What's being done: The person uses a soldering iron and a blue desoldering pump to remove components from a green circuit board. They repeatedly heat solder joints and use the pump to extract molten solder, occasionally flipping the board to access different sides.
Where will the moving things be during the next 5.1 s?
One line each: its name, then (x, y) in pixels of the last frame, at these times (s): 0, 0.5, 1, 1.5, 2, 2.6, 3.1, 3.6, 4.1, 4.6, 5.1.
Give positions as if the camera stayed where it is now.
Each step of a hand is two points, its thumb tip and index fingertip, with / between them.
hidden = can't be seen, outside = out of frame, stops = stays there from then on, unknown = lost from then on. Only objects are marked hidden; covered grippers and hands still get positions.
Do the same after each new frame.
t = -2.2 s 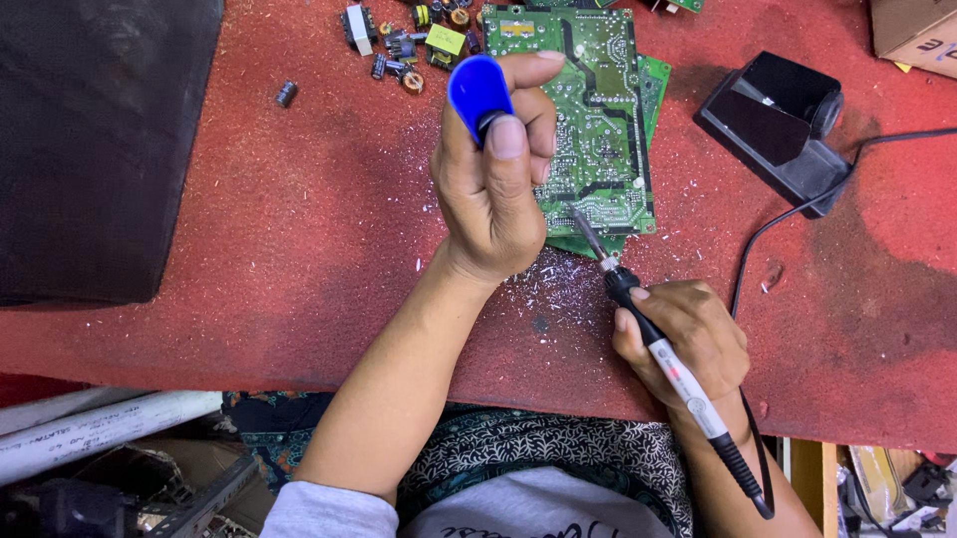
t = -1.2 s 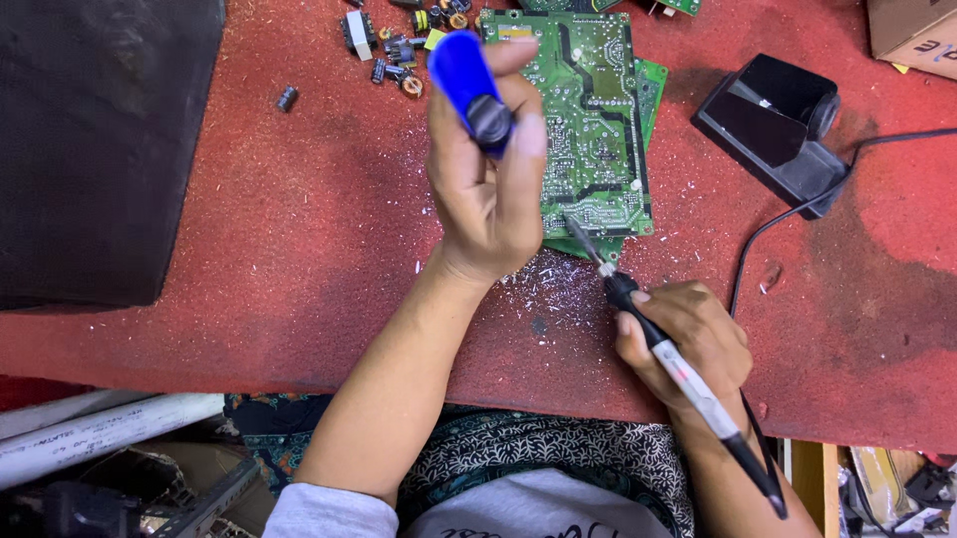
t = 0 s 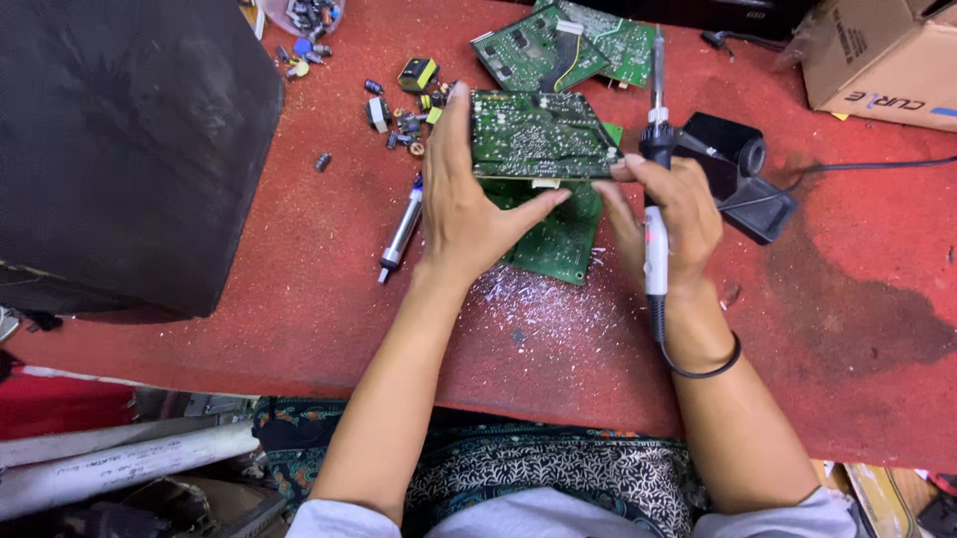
soldering iron: (656, 194) (649, 203) (650, 202) (608, 219) (607, 222) (641, 219) (711, 197) (677, 192) (684, 194) stops
green circuit board with heatsink and ribbon cable: (541, 136) (546, 134) (544, 125) (509, 143) (504, 145) (515, 145) (545, 143) (513, 142) (555, 126) stops
left hand: (564, 192)/(459, 97) (553, 199)/(443, 111) (528, 208)/(422, 160) (545, 207)/(496, 190) (551, 217)/(502, 201) (524, 219)/(507, 196) (537, 193)/(567, 187) (575, 193)/(569, 192) (608, 216)/(583, 197) (607, 203)/(602, 197) (606, 213)/(597, 204)
right hand: (597, 182)/(632, 165) (600, 193)/(624, 182) (593, 185)/(622, 173) (555, 216)/(579, 190) (564, 207)/(570, 198) (588, 198)/(616, 187) (648, 182)/(702, 172) (647, 188)/(654, 154) (633, 173)/(662, 150) stops

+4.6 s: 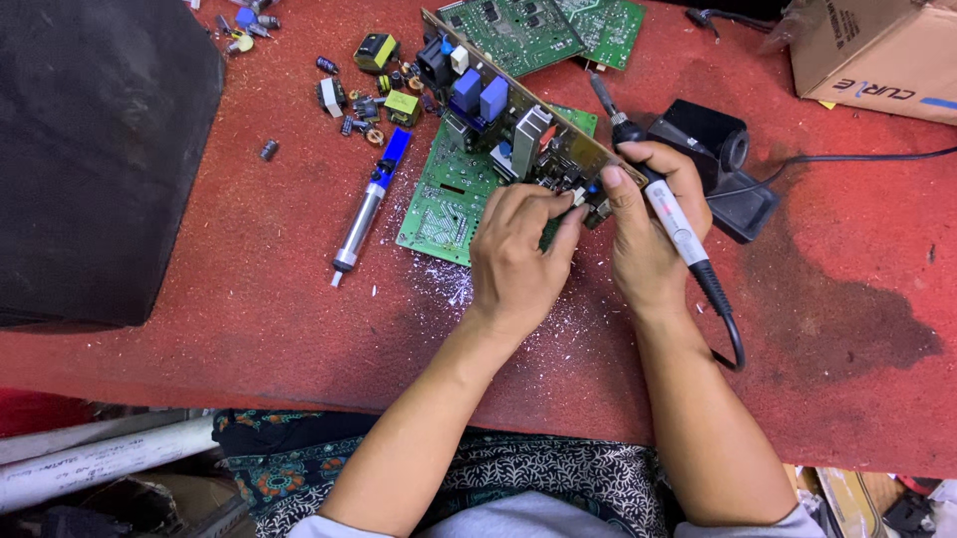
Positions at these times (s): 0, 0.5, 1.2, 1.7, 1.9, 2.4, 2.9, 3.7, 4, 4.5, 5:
soldering iron: (659, 194) (663, 196) (910, 214) (802, 167) stops
green circuit board with heatsink and ribbon cable: (520, 117) (518, 117) (505, 139) (500, 137) (506, 131) (515, 164) (513, 187) (494, 193) (494, 193) (495, 167) (498, 137)
left hand: (576, 205)/(570, 198) (575, 214)/(565, 206) (573, 219)/(557, 214) (571, 222)/(555, 216) (564, 221)/(556, 210) (543, 253)/(547, 210) (542, 280)/(484, 130) (506, 239)/(467, 161) (507, 239)/(472, 163) (515, 193)/(438, 125) (530, 151)/(444, 75)
right hand: (607, 165)/(632, 149) (601, 171)/(633, 148) outside/(863, 179) (792, 146)/(783, 165) (709, 211)/(741, 197) (568, 221)/(630, 172) (586, 222)/(613, 179) (582, 187)/(594, 154) (584, 188)/(597, 151) (572, 184)/(634, 148) (567, 153)/(632, 114)

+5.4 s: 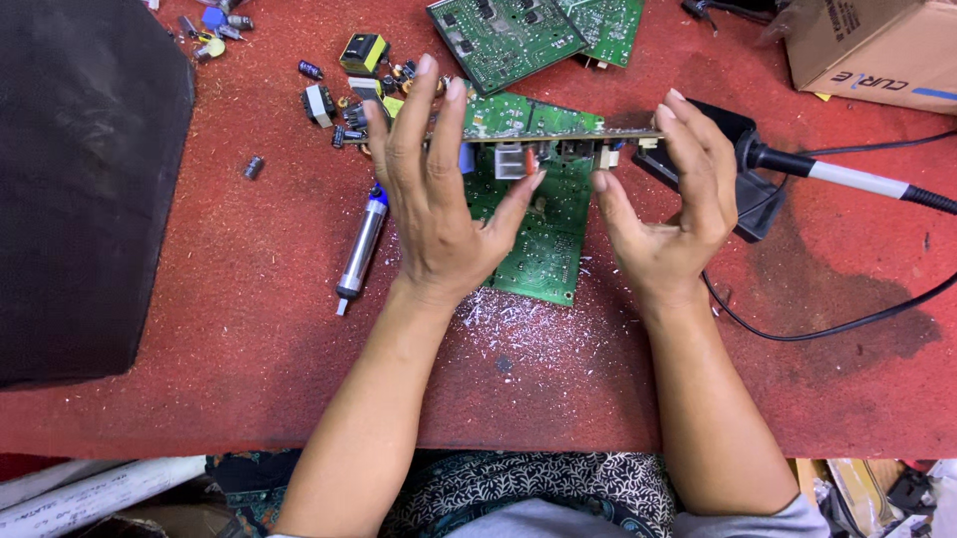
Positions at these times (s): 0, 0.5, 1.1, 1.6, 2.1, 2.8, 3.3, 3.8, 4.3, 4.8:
green circuit board with heatsink and ribbon cable: (511, 146) (488, 159) (478, 170) (456, 133) (433, 146) (491, 180) (490, 170) (495, 169) (489, 165) (499, 166)
left hand: (540, 160)/(457, 96) (512, 206)/(392, 81) (552, 217)/(374, 103) (471, 157)/(305, 87) (413, 189)/(337, 92) (496, 253)/(355, 69) (522, 254)/(400, 65) (502, 235)/(394, 79) (488, 222)/(394, 82) (496, 221)/(402, 86)
right hand: (603, 168)/(662, 115) (561, 195)/(626, 151) (574, 197)/(622, 163) (573, 197)/(616, 133) (575, 283)/(617, 180) (576, 254)/(601, 260) (556, 275)/(578, 274) (557, 277)/(573, 273) (562, 280)/(568, 268) (579, 266)/(582, 254)

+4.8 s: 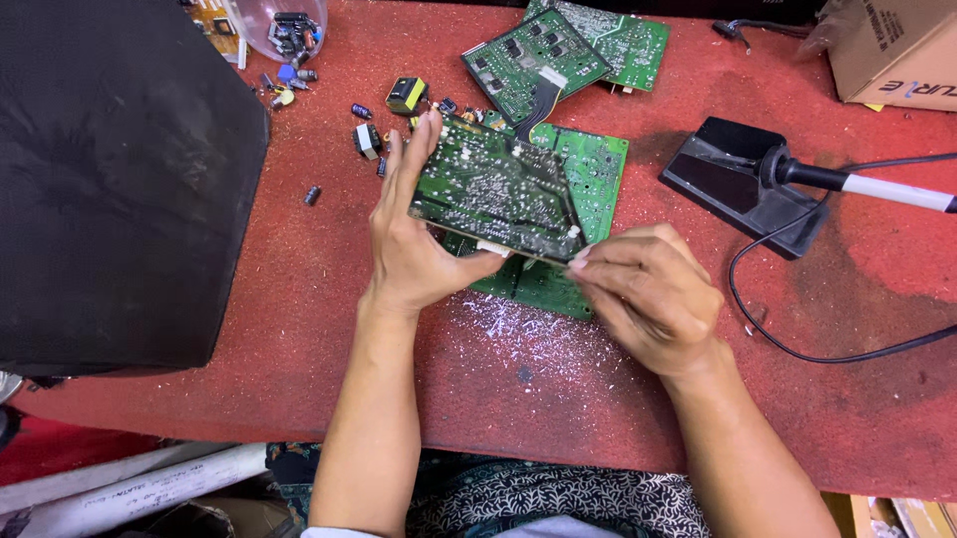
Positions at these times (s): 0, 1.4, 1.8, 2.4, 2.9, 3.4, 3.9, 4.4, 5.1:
blue and silver desoldering pump: hidden (413, 226) (379, 192) (432, 212) (365, 154) (373, 174) (411, 178) (424, 180) (435, 179)
soldering iron: (846, 181) (846, 181) (846, 182) outside (742, 234) (706, 281) (690, 288) (689, 290) (685, 302)
green circuit board with heatsink and ribbon cable: (498, 191) (518, 202) stops
left hand: (509, 239)/(421, 127) (441, 220)/(410, 220) (391, 196)/(384, 198) (437, 195)/(447, 200) (358, 134)/(376, 111) (337, 160)/(400, 136) (401, 172)/(449, 141) (429, 178)/(469, 149) (444, 185)/(480, 154)
right hand: (577, 280)/(578, 269) (832, 217)/(844, 216) (836, 180)/(841, 197) outside (704, 217)/(710, 223) (658, 265)/(676, 266) (658, 272)/(671, 274) (654, 274)/(669, 275) (640, 285)/(669, 288)

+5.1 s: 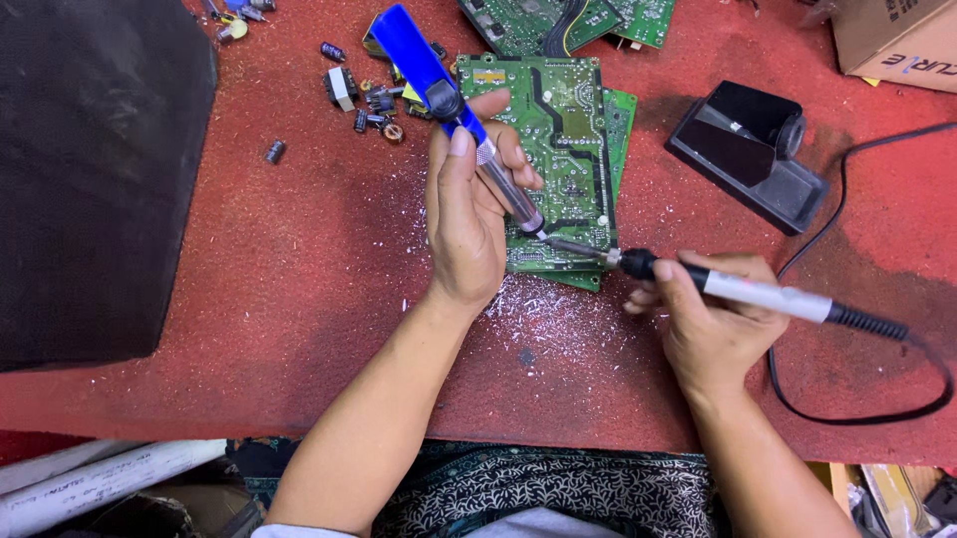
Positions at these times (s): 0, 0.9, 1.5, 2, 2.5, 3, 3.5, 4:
blue and silver desoldering pump: (467, 129) (464, 128) (540, 145) (408, 124) (348, 132) (355, 136) (314, 133) (386, 140)
soldering iron: (715, 282) (689, 334) (764, 319) (724, 320) (698, 327) (690, 331) (685, 333) (679, 338)
left hand: (461, 140)/(500, 104) (460, 138)/(499, 103) (550, 196)/(576, 163) (351, 146)/(461, 124) (268, 131)/(411, 167) (266, 191)/(413, 175) (296, 122)/(314, 88) (347, 132)/(412, 115)
right hand: (663, 263)/(694, 266) (645, 305)/(680, 319) (730, 282)/(758, 297) (677, 292)/(707, 297) (655, 301)/(685, 303) (643, 305)/(674, 306) (640, 307)/(671, 306) (632, 312)/(667, 313)

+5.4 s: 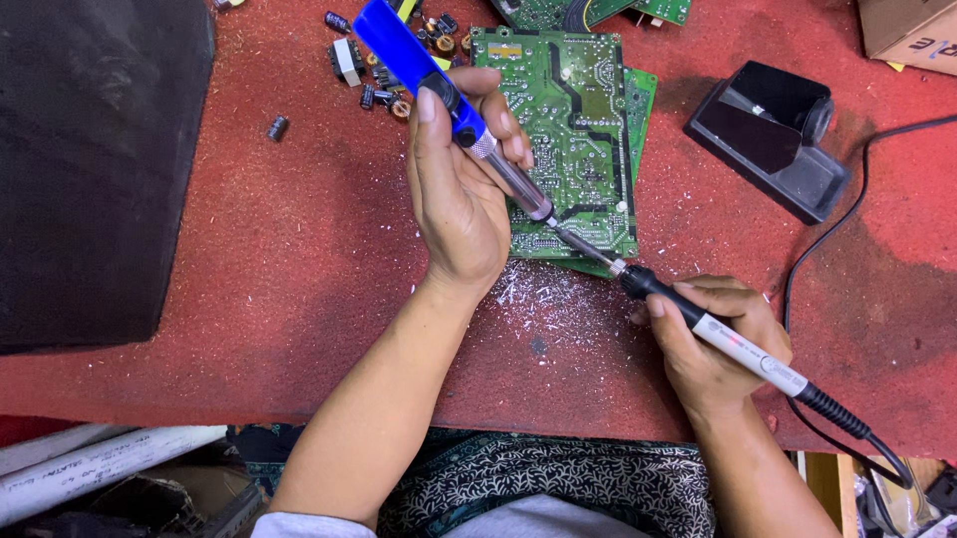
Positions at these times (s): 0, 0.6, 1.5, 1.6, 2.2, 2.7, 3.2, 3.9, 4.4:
blue and silver desoldering pump: (461, 120) (570, 115) (302, 130) (308, 125) (357, 114) (437, 120) (447, 123) stops
soldering iron: (704, 326) (773, 316) (727, 323) (726, 325) (710, 323) (706, 324) (701, 324) (692, 333) (690, 334)
left hand: (427, 104)/(493, 90) (593, 157)/(596, 94) (156, 82)/(319, 140) (191, 72)/(317, 107) (285, 76)/(331, 41) (391, 89)/(440, 56) (408, 91)/(453, 61) stops
right hand: (657, 291)/(687, 290) (734, 272)/(757, 282) (681, 291)/(705, 293) (677, 291)/(688, 292) (664, 294)/(687, 289) (658, 298)/(692, 298) (653, 298)/(688, 295) (642, 300)/(679, 303) (641, 301)/(678, 305)

